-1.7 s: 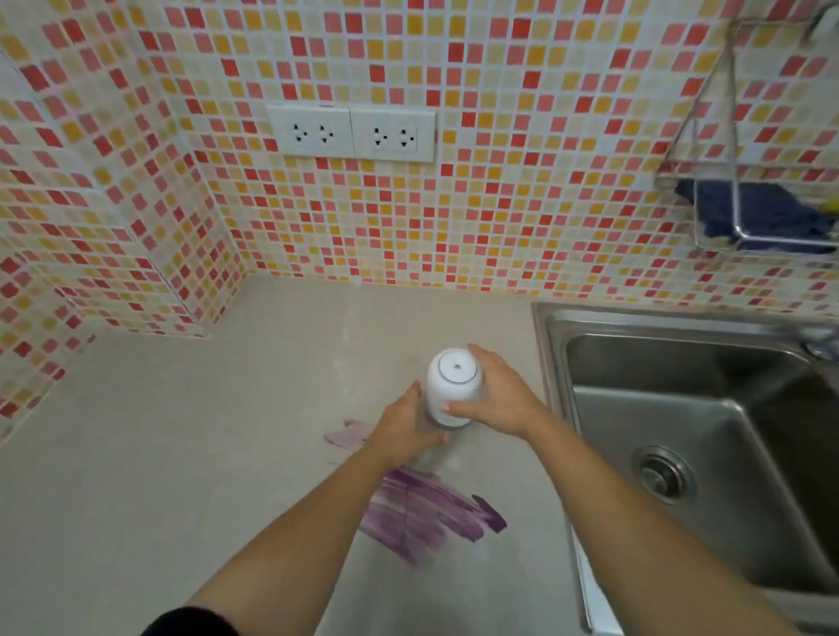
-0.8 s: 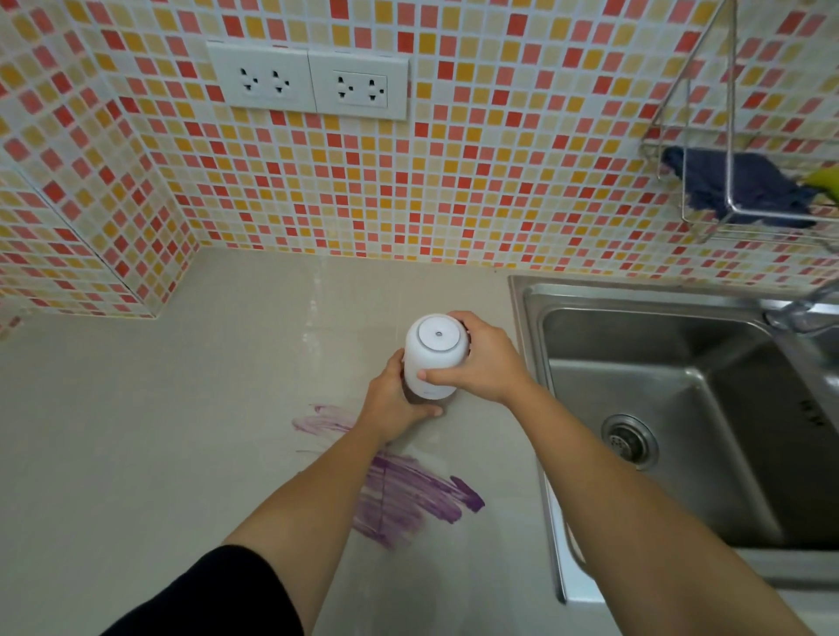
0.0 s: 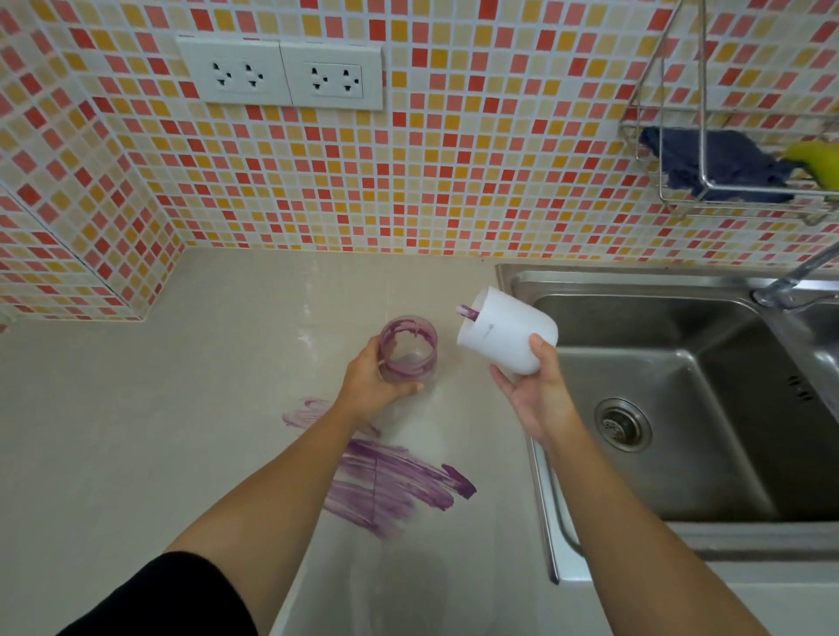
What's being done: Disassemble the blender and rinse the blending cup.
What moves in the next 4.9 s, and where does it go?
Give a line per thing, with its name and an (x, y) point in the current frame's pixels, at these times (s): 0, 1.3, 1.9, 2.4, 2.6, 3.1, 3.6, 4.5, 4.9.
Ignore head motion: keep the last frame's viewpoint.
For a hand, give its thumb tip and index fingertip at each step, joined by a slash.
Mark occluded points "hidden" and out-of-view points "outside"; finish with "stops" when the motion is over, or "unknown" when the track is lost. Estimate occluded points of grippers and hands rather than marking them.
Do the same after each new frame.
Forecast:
white blender motor housing: (507, 330) (446, 378) stops
clear plastic blending cup: (408, 351) (543, 233) (707, 358) (719, 335) (716, 328) (762, 319) (784, 329) (785, 334) (794, 332)
thin white blender blade shaft: (468, 312) (462, 365) stops
chrome faucet lever: hidden (814, 301) (814, 301) (814, 301) (814, 301) (815, 298) outside stops
left hand: (424, 386)/(396, 336) (560, 289)/(532, 204) (690, 375)/(704, 327) (702, 358)/(711, 310) (736, 363)/(698, 314) (787, 353)/(740, 305) (798, 355)/(777, 313) (799, 367)/(778, 315) (810, 368)/(789, 314)
right hand: (516, 346)/(514, 326) (554, 399)/(567, 340) (814, 406)/(828, 382) (832, 408)/(819, 387) (820, 361)/(838, 328) (779, 349)/(769, 299) (817, 389)/(809, 357) (818, 392)/(807, 359) (821, 394)/(809, 358)

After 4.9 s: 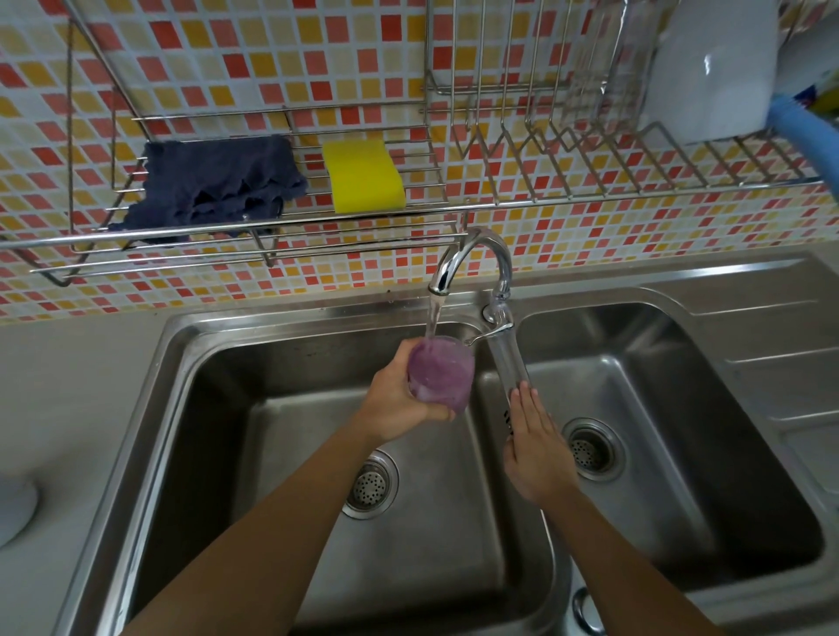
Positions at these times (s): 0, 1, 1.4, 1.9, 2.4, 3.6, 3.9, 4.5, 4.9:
clear plastic blending cup: (440, 374) (380, 413) (370, 425) (358, 407) (284, 374) (300, 383) (310, 396) (318, 393) (326, 413)
yellow sponge: (362, 176) (362, 176) (362, 176) (362, 176) (362, 176) (332, 400) (328, 413) (344, 426) (356, 441)
chrome faucet lever: (488, 333) (496, 318) (505, 324) stops
left hand: (454, 419)/(439, 350) (396, 452)/(374, 387) (350, 447)/(365, 388) (332, 439)/(362, 374) (299, 434)/(273, 329) (319, 461)/(292, 326) (314, 458)/(296, 335) (323, 465)/(290, 333) (324, 466)/(290, 353)
right hand: (515, 436)/(518, 387) (509, 318)/(496, 305) (502, 406)/(522, 376) (504, 422)/(516, 387) (337, 140)/(382, 86) (376, 414)/(344, 414) (384, 433)/(351, 450) (402, 444)/(368, 453) (394, 460)/(357, 457)

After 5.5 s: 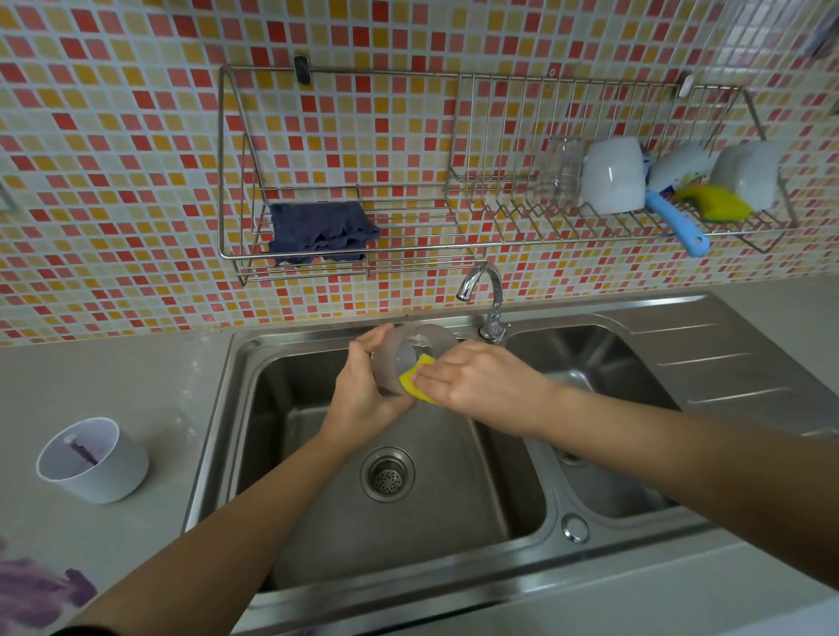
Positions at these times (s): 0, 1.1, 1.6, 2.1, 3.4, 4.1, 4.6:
clear plastic blending cup: (412, 359) (430, 376) (436, 370) (436, 368) (415, 340) (455, 337) (464, 345)
yellow sponge: (418, 380) (448, 382) (443, 390) (448, 393) (405, 228) stops
left hand: (424, 393)/(382, 333) (437, 410)/(423, 333) (443, 406)/(420, 339) (438, 402)/(416, 332) (446, 383)/(411, 322) (476, 355)/(446, 324) (479, 332)/(459, 335)
right hand: (447, 394)/(428, 396) (476, 392)/(472, 403) (481, 396)/(454, 394) (473, 402)/(424, 388) (556, 260)/(560, 251) (484, 375)/(473, 337) (505, 404)/(520, 381)

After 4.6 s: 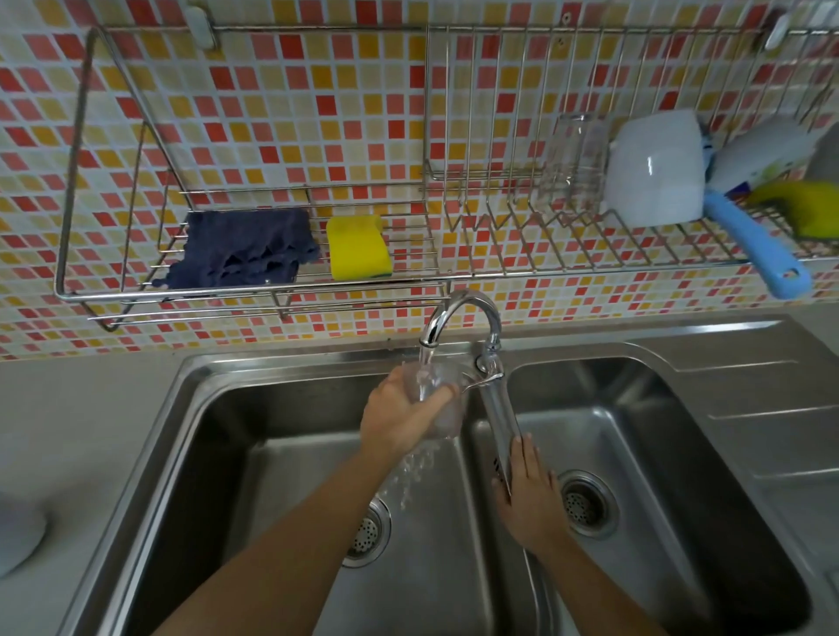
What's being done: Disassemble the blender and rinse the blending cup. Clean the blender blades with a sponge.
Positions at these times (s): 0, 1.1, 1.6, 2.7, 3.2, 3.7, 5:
clear plastic blending cup: (435, 399) (426, 431) (419, 432) (360, 437) (304, 449) outside hidden
left hand: (455, 385)/(433, 383) (444, 448)/(417, 398) (435, 451)/(411, 402) (362, 470)/(405, 438) (310, 477)/(281, 415) outside outside
right hand: (495, 470)/(520, 434) (506, 445)/(520, 422) (483, 399)/(463, 376) (492, 478)/(506, 440) (399, 481)/(422, 436) (112, 497)/(144, 445) outside

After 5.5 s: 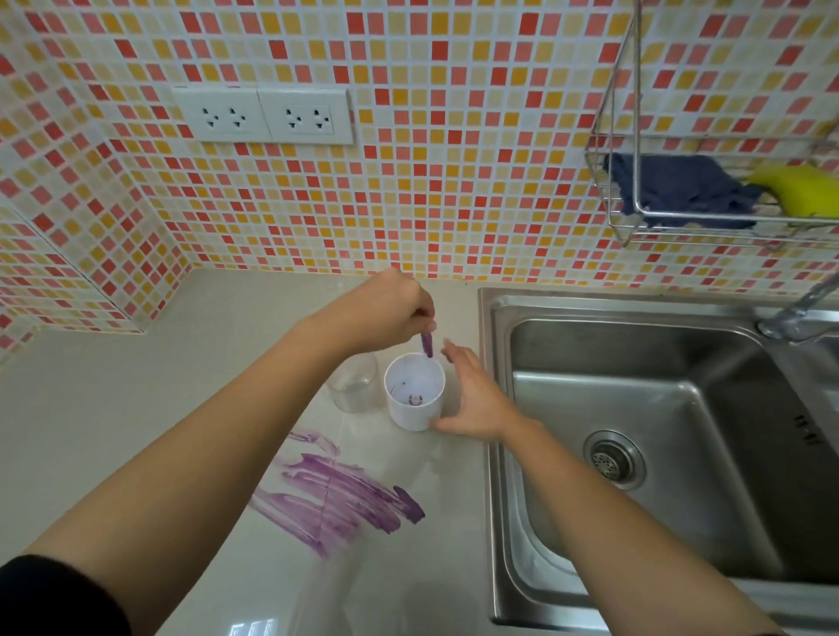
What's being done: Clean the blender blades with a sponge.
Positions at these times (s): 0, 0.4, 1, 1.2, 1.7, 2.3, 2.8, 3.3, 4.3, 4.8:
thin white blender blade shaft: (427, 341) (626, 331) (742, 329) (748, 331) (792, 333) (838, 364) (833, 379) (836, 376) outside (832, 372)
yellow sponge: (800, 191) (800, 191) (800, 191) (778, 180) outside outside outside outside outside outside
left hand: (435, 316)/(432, 315) (592, 313)/(596, 324) (704, 325)/(714, 335) (712, 330)/(723, 342) (767, 349)/(787, 352) (812, 375)/(825, 372) (823, 383)/outside (827, 381)/(828, 372) (817, 394)/(814, 380) (815, 373)/(835, 379)
right hand: (425, 423)/(438, 345) (750, 297)/(762, 250) (783, 174)/(810, 139) (758, 200)/(773, 162) outside outside outside outside outside outside

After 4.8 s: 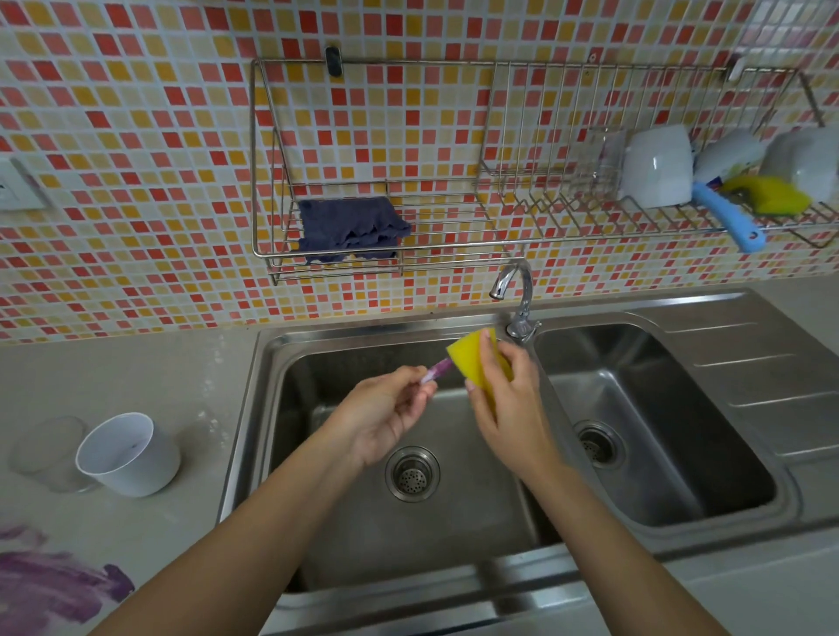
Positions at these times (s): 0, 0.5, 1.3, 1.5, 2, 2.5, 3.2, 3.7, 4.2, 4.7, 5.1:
thin white blender blade shaft: (438, 370) (456, 368) (456, 353) (447, 352) (475, 339) (468, 340) (480, 340) (485, 332) (492, 333) (493, 328) (498, 327)
yellow sponge: (476, 358) (491, 356) (519, 347) (515, 341) (516, 339) (510, 338) (499, 335) (504, 328) (508, 334) (506, 334) (513, 341)
left hand: (426, 373)/(434, 376) (444, 372)/(458, 379) (438, 362)/(446, 365) (430, 362)/(438, 364) (459, 347)/(466, 349) (455, 347)/(458, 351) (477, 340)/(481, 340) (478, 334)/(487, 334) (483, 336)/(487, 341) (489, 314)/(486, 310) (486, 306)/(480, 309)
right hand: (465, 381)/(482, 323) (482, 376)/(495, 324) (513, 357)/(524, 322) (511, 354)/(521, 317) (510, 349)/(521, 318) (508, 349)/(517, 314) (499, 341)/(501, 314) (502, 337)/(509, 307) (504, 344)/(511, 315) (502, 342)/(513, 314) (506, 347)/(521, 321)

